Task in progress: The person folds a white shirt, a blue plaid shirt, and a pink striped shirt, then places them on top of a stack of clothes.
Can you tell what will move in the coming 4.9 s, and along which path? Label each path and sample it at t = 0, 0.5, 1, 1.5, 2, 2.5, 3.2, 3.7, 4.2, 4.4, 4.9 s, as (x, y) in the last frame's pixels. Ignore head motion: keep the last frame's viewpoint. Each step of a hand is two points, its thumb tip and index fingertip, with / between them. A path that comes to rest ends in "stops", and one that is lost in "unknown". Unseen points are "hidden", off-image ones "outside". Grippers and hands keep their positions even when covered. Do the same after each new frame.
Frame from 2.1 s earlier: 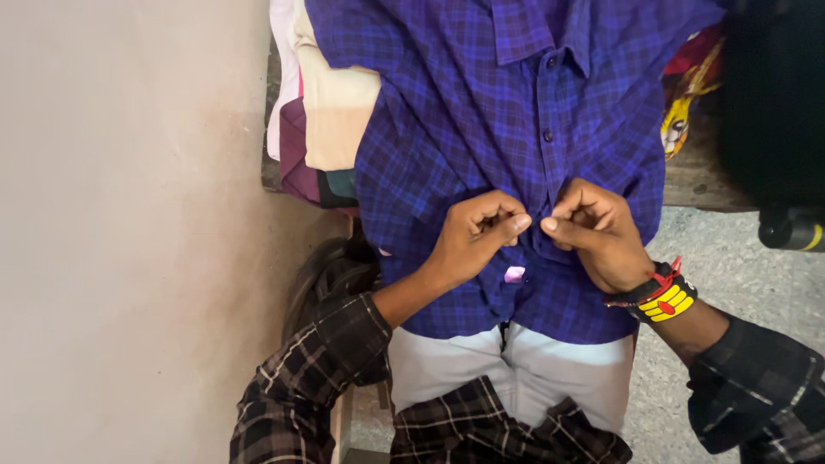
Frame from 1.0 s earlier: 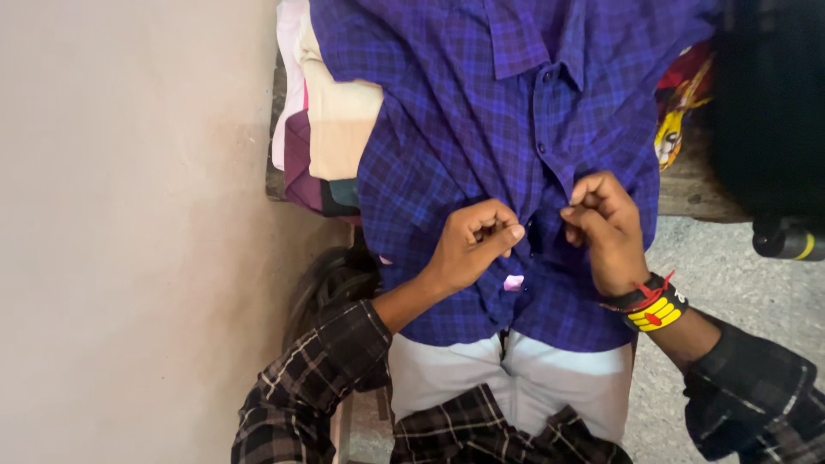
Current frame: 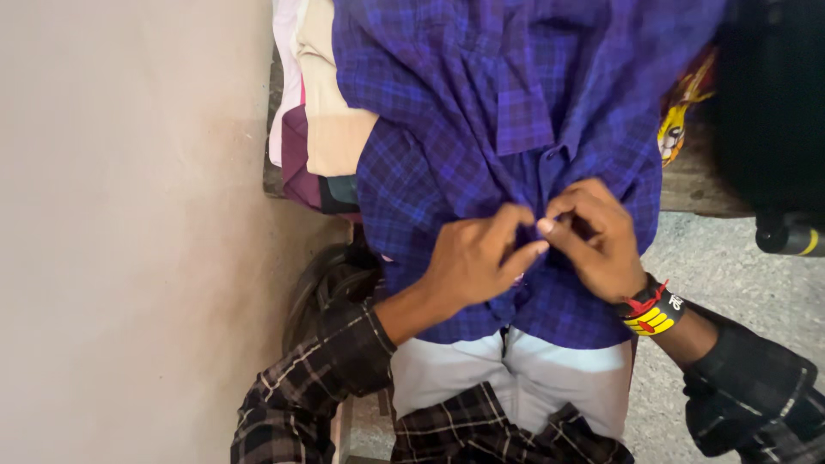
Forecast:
left hand: (544, 252)/(525, 231) (526, 232)/(504, 238) (531, 235)/(520, 237) (529, 233)/(516, 237) (544, 277)/(533, 274) (544, 240)/(546, 215) (541, 220)/(530, 216) stops
right hand: (545, 225)/(552, 219) (547, 228)/(552, 223) (547, 231)/(563, 228) (546, 222)/(555, 218) (562, 203)/(582, 202) (546, 227)/(564, 227) (551, 223)/(565, 218) (558, 222)/(576, 220) (556, 226)/(574, 224) (549, 225)/(561, 224) (549, 229)/(567, 228)

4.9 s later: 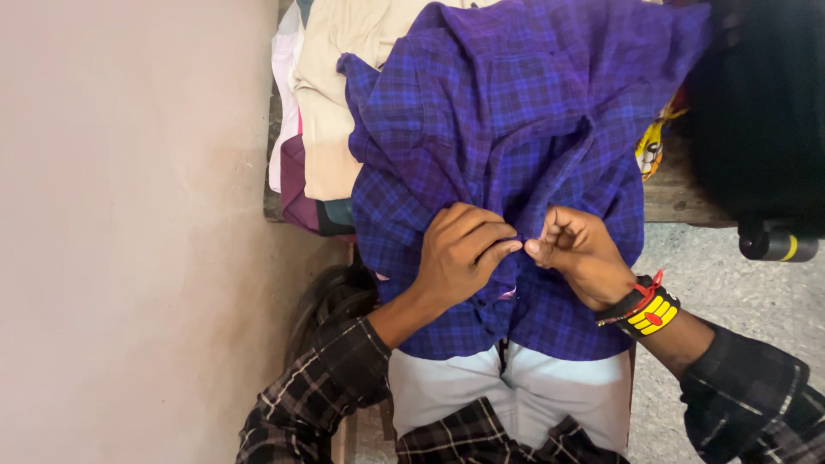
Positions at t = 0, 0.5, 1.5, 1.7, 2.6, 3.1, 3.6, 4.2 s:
blue plaid shirt: (500, 168) (505, 169) (503, 168) (508, 166) (500, 178) (509, 177) (510, 184) (497, 177)
left hand: (518, 244)/(508, 235) (520, 246)/(510, 236) (511, 233)/(492, 212) (502, 222)/(471, 197) (502, 228)/(491, 191) (499, 217)/(478, 176) (492, 224)/(490, 213) (493, 224)/(477, 191)
right hand: (530, 246)/(547, 245) (533, 249)/(547, 247) (534, 240)/(542, 234) (548, 225)/(558, 221) (559, 218)/(571, 214) (561, 222)/(576, 234) (566, 216)/(582, 211) (557, 221)/(570, 180)

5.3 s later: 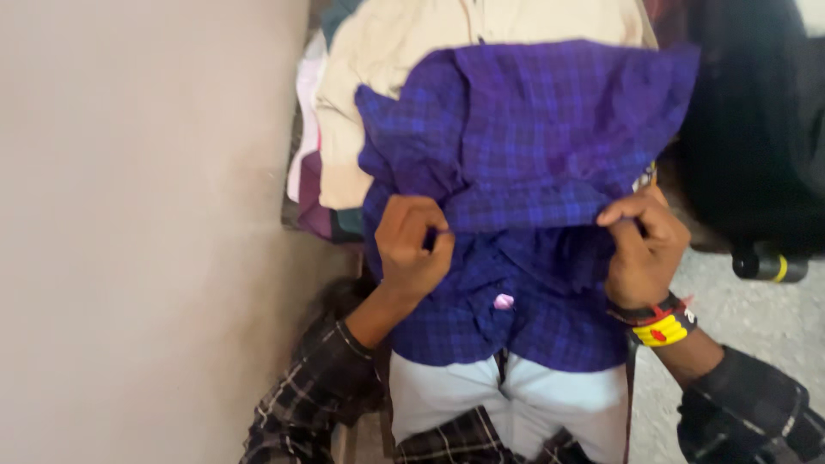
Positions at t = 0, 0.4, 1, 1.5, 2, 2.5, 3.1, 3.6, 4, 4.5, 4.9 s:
blue plaid shirt: (513, 193) (520, 182) (511, 216) (512, 232) (554, 181) (502, 149) (485, 153) (489, 155) (478, 146) (477, 153) (473, 144)
left hand: (443, 224)/(439, 223) (479, 228)/(467, 218) (483, 179)/(469, 132) (443, 168)/(430, 160) outside (413, 118)/(396, 83) (405, 205)/(391, 183) (459, 225)/(438, 183) (461, 220)/(441, 178) (453, 209)/(430, 167) (430, 192)/(412, 161)
right hand: (613, 218)/(604, 221) (612, 195)/(606, 177) (587, 186)/(612, 128) (651, 161)/(651, 158) outside (566, 128)/(584, 80) (571, 178)/(578, 156) (466, 2)/outside (443, 75)/(433, 30) (519, 198)/(543, 132) (452, 241)/(441, 181)

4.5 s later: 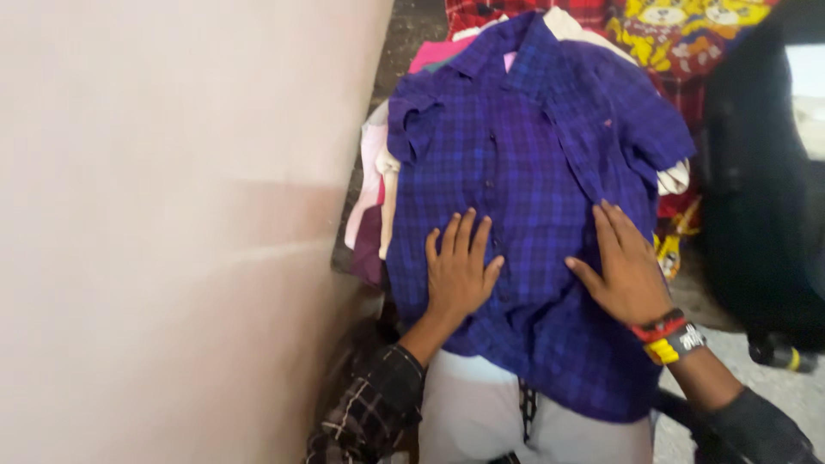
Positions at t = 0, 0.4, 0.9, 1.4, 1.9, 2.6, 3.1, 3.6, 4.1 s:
blue plaid shirt: (531, 213) (532, 207) (530, 205) (547, 193) (545, 219) (528, 233) (524, 233) (529, 227) (543, 198)
left hand: (501, 260)/(485, 219) (483, 241)/(469, 211) (368, 82)/(374, 86) (512, 50)/(502, 35) (552, 162)/(544, 138) (534, 173)/(530, 152) (410, 279)/(386, 264) (432, 332)/(425, 334) (462, 225)/(456, 200)
right hand: (568, 258)/(596, 203) (499, 290)/(497, 233) (497, 286)/(495, 241) (499, 287)/(495, 242) (607, 186)/(630, 160) (521, 190)/(527, 149) (612, 318)/(661, 271) (618, 379)/(627, 369) (584, 266)/(602, 224)

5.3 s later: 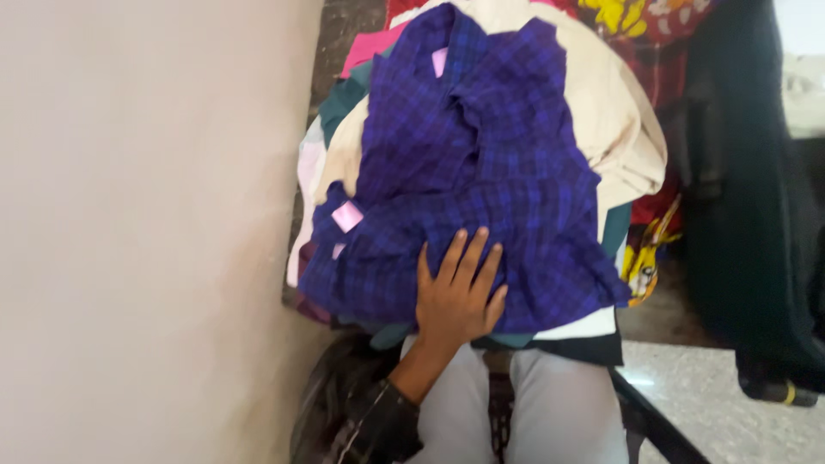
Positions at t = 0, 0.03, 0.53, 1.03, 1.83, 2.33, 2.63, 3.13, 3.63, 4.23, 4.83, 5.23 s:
pink striped shirt: hidden hidden hidden (787, 56) (470, 210) (479, 205) (495, 213) (489, 279) (485, 278) (480, 297) (481, 283) (482, 272)
left hand: (503, 284)/(496, 246) (502, 285)/(496, 248) (499, 290)/(491, 256) (468, 283)/(460, 246) (462, 275)/(412, 224) (443, 223)/(399, 179) (449, 216)/(423, 184) (429, 358)/(444, 354) (458, 352)/(478, 335) (460, 379)/(469, 365) (466, 405)/(474, 392) (464, 429)/(474, 415)
right hand: (693, 104)/(717, 57) (694, 101)/(716, 54) (721, 66)/(732, 14) (650, 172)/(630, 111) (470, 267)/(458, 221) (522, 209)/(559, 158) (538, 214)/(561, 162) (562, 356)/(560, 310) (534, 388)/(534, 358) (514, 263)/(509, 238) (492, 223)/(480, 187) (505, 94)/(514, 55)

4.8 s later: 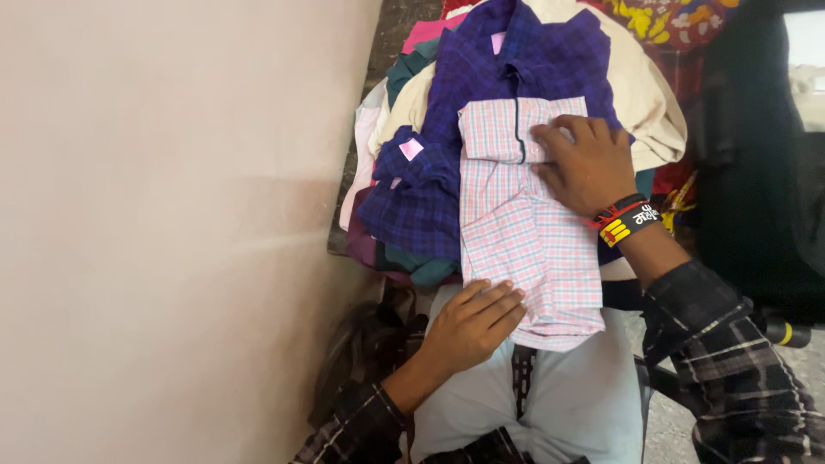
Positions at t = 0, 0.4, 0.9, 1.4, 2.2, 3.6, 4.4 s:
pink striped shirt: (528, 219) (533, 205) (530, 203) (522, 181) (499, 200) (540, 178) (537, 171)
left hand: (512, 319)/(520, 307) (510, 339)/(519, 328) (508, 335)/(516, 323) (505, 334)/(517, 323) (355, 307)/(357, 298) (614, 69)/(609, 20) (444, 287)/(456, 267)
right hand: (543, 168)/(537, 133) (568, 53)/(581, 19) (528, 111)/(536, 92) (514, 113)/(524, 68) (432, 121)/(430, 93) (668, 289)/(684, 267) (624, 315)/(624, 270)

